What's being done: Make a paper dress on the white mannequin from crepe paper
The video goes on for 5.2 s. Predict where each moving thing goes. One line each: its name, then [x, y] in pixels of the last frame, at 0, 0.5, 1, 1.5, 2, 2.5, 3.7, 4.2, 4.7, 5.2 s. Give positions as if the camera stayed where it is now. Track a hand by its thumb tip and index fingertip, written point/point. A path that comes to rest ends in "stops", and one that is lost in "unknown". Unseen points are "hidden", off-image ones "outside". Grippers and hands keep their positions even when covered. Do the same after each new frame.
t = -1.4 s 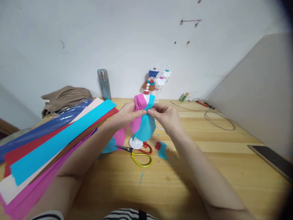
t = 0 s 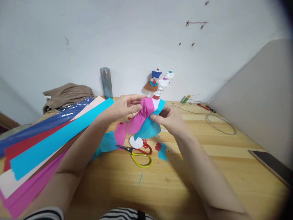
white mannequin with pink and turquoise crepe paper dress: [148, 118] [148, 118] [152, 114] [154, 114] [154, 115] [153, 115] stops
left hand: [147, 109]/[150, 105] [144, 101]/[145, 106] [153, 114]/[147, 110] [149, 110]/[148, 114] [148, 110]/[153, 113] [151, 112]/[146, 115] [150, 112]/[146, 105] [152, 115]/[152, 111] [153, 115]/[151, 109] [150, 109]/[140, 108]
right hand: [145, 116]/[151, 117] [147, 117]/[151, 115] [153, 111]/[154, 109] [153, 110]/[156, 109] [153, 108]/[155, 108] [151, 108]/[155, 111] [149, 111]/[153, 112] [148, 113]/[151, 112] [148, 112]/[151, 110] [150, 112]/[153, 110]

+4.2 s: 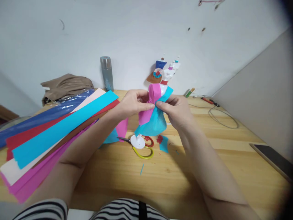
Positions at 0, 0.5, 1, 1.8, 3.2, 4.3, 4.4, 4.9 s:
left hand: [156, 106]/[156, 102] [158, 107]/[155, 100] [155, 99]/[144, 99] [157, 105]/[149, 106] [151, 107]/[145, 98] [154, 107]/[148, 99] [154, 107]/[147, 95] [155, 98]/[149, 95]

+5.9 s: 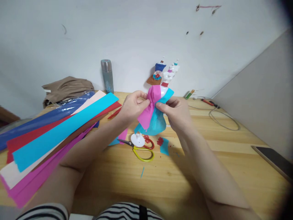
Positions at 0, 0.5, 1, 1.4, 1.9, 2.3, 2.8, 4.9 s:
right hand: [152, 104]/[156, 105] [153, 103]/[156, 103] [156, 102]/[158, 102] [155, 102]/[158, 102] [152, 104]/[156, 105] [151, 106]/[154, 104] [160, 108]/[160, 106] [146, 151]/[137, 149]

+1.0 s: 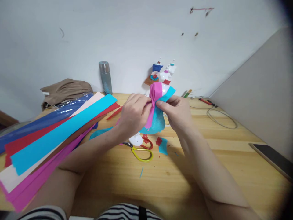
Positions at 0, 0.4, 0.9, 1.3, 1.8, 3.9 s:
left hand: [150, 103]/[152, 106] [154, 106]/[152, 103] [154, 108]/[151, 106] [154, 109]/[148, 111] [157, 109]/[151, 109] unknown
right hand: [152, 102]/[155, 102] [151, 102]/[155, 102] [149, 104]/[153, 105] [148, 107]/[152, 104] [157, 109]/[157, 106] [145, 151]/[136, 150]

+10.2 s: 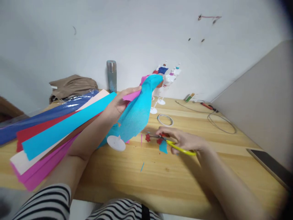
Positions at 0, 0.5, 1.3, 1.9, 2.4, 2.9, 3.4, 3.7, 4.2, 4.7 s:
white mannequin with pink and turquoise crepe paper dress: [138, 106] [130, 107] [141, 119] [158, 125] [156, 127] [149, 129] stops
scissors with red and yellow handles: [168, 141] [170, 134] [181, 138] [188, 141] [194, 144] [186, 143] [183, 140] stops
left hand: [141, 88]/[145, 92] [133, 85]/[132, 100] [149, 97]/[143, 113] [166, 113]/[164, 119] [164, 113]/[159, 119] [162, 116]/[158, 122] [163, 118]/[153, 122] [163, 117]/[157, 122] [162, 118]/[154, 122] [163, 119]/[150, 121]
right hand: [168, 156]/[155, 139] [178, 152]/[150, 139] [195, 159]/[161, 142] unknown

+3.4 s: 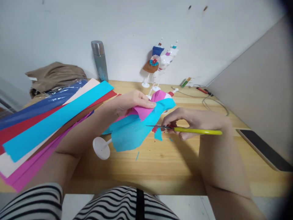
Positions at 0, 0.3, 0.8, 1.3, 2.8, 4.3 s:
white mannequin with pink and turquoise crepe paper dress: [141, 119] [141, 118] [141, 119] [141, 118] [142, 118] [125, 101]
scissors with red and yellow handles: [178, 129] [178, 127] [178, 128] [178, 128] [178, 129] [162, 136]
left hand: [156, 106]/[146, 111] [156, 106]/[150, 111] [156, 107]/[146, 111] [156, 107]/[142, 110] [164, 109]/[142, 112] [125, 84]/[127, 104]
right hand: [174, 143]/[167, 137] [176, 140]/[170, 138] [179, 145]/[166, 136] [185, 146]/[166, 136] [185, 147]/[167, 137] [155, 159]/[152, 136]

